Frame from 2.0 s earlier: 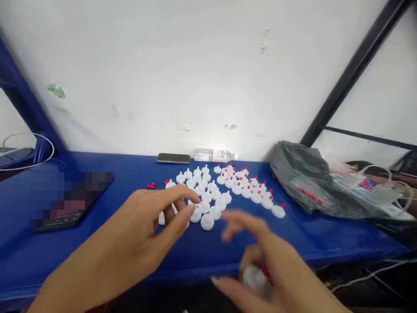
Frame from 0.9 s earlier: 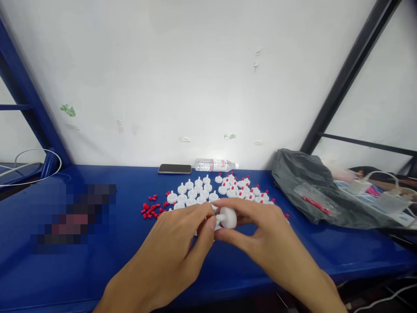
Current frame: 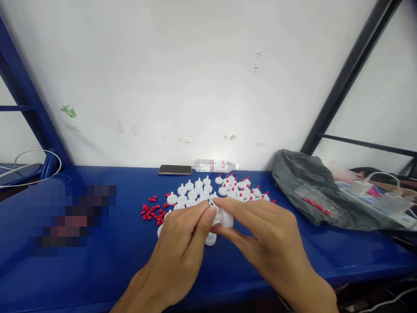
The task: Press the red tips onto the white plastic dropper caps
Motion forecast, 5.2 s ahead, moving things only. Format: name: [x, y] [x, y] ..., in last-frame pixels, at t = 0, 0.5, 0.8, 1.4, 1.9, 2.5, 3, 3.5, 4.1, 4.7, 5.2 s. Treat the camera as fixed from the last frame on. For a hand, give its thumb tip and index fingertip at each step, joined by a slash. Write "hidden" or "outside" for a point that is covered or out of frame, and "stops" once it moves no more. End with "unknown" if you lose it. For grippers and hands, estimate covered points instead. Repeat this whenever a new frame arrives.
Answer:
white plastic dropper cap: [223, 217] [305, 176] [284, 195] [253, 225] [243, 229] stops
white plastic dropper cap: [261, 209] [261, 209] [261, 209] [261, 209] [261, 209] [267, 199] [233, 226] [219, 227] [203, 215] [209, 210] [218, 210]
small red tip: hidden hidden hidden hidden [263, 203] hidden hidden hidden [209, 201] [204, 196] [204, 197]
left hand: [216, 211]/[208, 239] [152, 173]/[134, 199] [154, 201]/[155, 206] [154, 204]/[160, 205] [161, 196]/[163, 198] [169, 194]/[169, 197] [233, 239]/[228, 226] [236, 231]/[221, 244] [205, 196]/[201, 244] [223, 209]/[218, 205] [211, 198]/[205, 212]
right hand: [217, 221]/[214, 204] [289, 176]/[297, 158] [271, 196]/[272, 195] [248, 221]/[246, 225] [274, 202]/[272, 204] [261, 191]/[264, 197] [230, 204]/[250, 229] [227, 207]/[240, 239] [230, 205]/[227, 221] [214, 216]/[211, 202] [216, 226]/[209, 207]

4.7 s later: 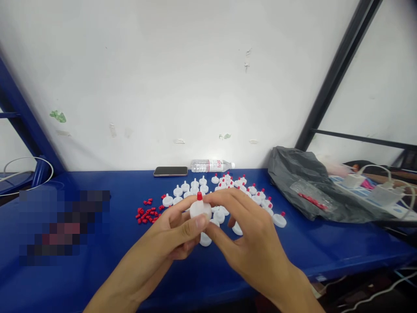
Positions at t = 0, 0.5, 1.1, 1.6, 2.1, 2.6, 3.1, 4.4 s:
white plastic dropper cap: [200, 211] [210, 211] [213, 227] [273, 174] [258, 187] [256, 217] [246, 222] [246, 222]
white plastic dropper cap: [279, 220] [279, 220] [279, 220] [279, 220] [279, 220] [279, 220] [279, 220] [223, 207]
small red tip: [199, 197] [200, 198] hidden hidden [144, 204] hidden hidden hidden
small red tip: [283, 214] [283, 214] [283, 214] [283, 214] [283, 214] [283, 214] [283, 214] [216, 201]
left hand: [213, 210]/[211, 205] [201, 199]/[198, 213] [202, 213]/[188, 245] [143, 182]/[128, 206] [140, 205]/[148, 203] [147, 200]/[149, 204] [150, 197]/[152, 200] [186, 202]/[185, 207]
right hand: [206, 217]/[202, 203] [209, 227]/[201, 208] [212, 235]/[205, 218] [266, 183]/[269, 167] [256, 189]/[251, 186] [253, 214]/[252, 216] [279, 209]/[280, 206] [219, 211]/[220, 203]

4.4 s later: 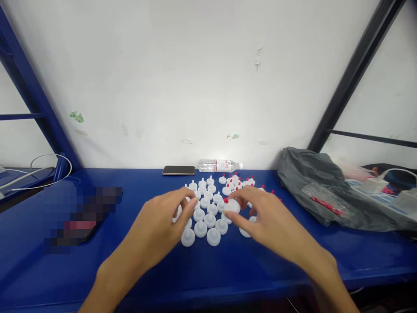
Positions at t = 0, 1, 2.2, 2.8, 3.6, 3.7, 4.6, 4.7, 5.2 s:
white plastic dropper cap: [232, 207] [280, 179] [245, 209] stops
white plastic dropper cap: [275, 213] [275, 213] hidden [268, 205] [208, 210] [209, 210] [214, 218] [211, 214] [292, 172]
small red tip: [277, 206] [277, 206] hidden hidden [193, 200] [193, 208] hidden hidden hidden
left hand: [196, 200]/[194, 206] [150, 191]/[151, 203] [158, 194]/[161, 197] [167, 192]/[170, 193] [218, 210]/[210, 197] [220, 207]/[208, 196] [215, 208]/[200, 239] [212, 208]/[194, 233] [149, 196]/[154, 200]
right hand: [228, 211]/[229, 203] [273, 180]/[276, 175] [246, 202]/[247, 205] [267, 200]/[269, 204] [219, 227]/[207, 204] [214, 224]/[205, 201] [222, 216]/[209, 216] [223, 213]/[209, 215] [285, 174]/[288, 164]

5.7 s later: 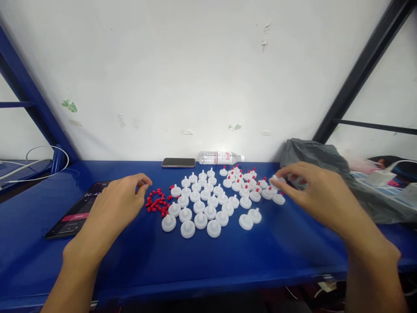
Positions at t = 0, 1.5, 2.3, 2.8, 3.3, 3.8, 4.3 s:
white plastic dropper cap: [277, 182] hidden hidden [253, 208] stops
white plastic dropper cap: [255, 196] [238, 195] [225, 212] [293, 171] [270, 194] [258, 202] [258, 202]
white plastic dropper cap: hidden hidden hidden hidden hidden [245, 191] [255, 181]
left hand: [145, 186]/[151, 187] [205, 205]/[207, 203] [208, 203]/[203, 233] [147, 187]/[149, 194] unknown
right hand: [273, 181]/[277, 182] [237, 198]/[236, 196] [221, 221]/[207, 200] [279, 171]/[281, 168] [265, 190]/[265, 191] [252, 187]/[245, 188] [252, 182]/[249, 179]

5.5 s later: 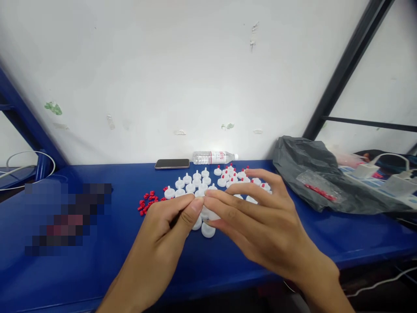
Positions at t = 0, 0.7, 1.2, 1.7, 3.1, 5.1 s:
white plastic dropper cap: [211, 210] [244, 175] [242, 186] [239, 191] hidden hidden
white plastic dropper cap: hidden hidden hidden [272, 195] [222, 216] [237, 194]
left hand: [203, 200]/[187, 231] [144, 191]/[149, 193] [147, 196]/[153, 198] [153, 194]/[154, 197] [212, 218]/[208, 232] unknown
right hand: [219, 212]/[200, 207] [248, 175]/[248, 176] [245, 184]/[241, 185] [267, 177]/[266, 178] [211, 228]/[207, 194] [235, 188]/[228, 184]

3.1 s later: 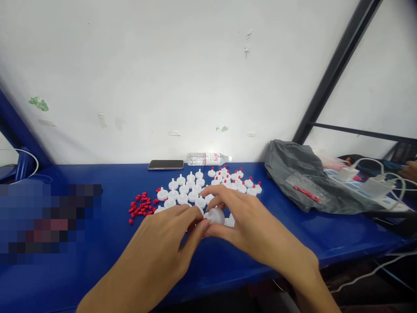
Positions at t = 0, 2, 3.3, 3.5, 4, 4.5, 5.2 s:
white plastic dropper cap: [215, 217] [230, 196] hidden hidden hidden hidden hidden
white plastic dropper cap: hidden hidden [217, 196] [204, 217] [198, 210] [203, 211] [273, 175]
small red tip: hidden hidden [212, 193] [204, 196] [184, 206] hidden hidden
right hand: [203, 230]/[200, 196] [228, 189]/[222, 186] [216, 197]/[208, 185] [203, 217]/[184, 202] [196, 222]/[190, 198] [210, 211]/[197, 200] [269, 173]/[267, 172]

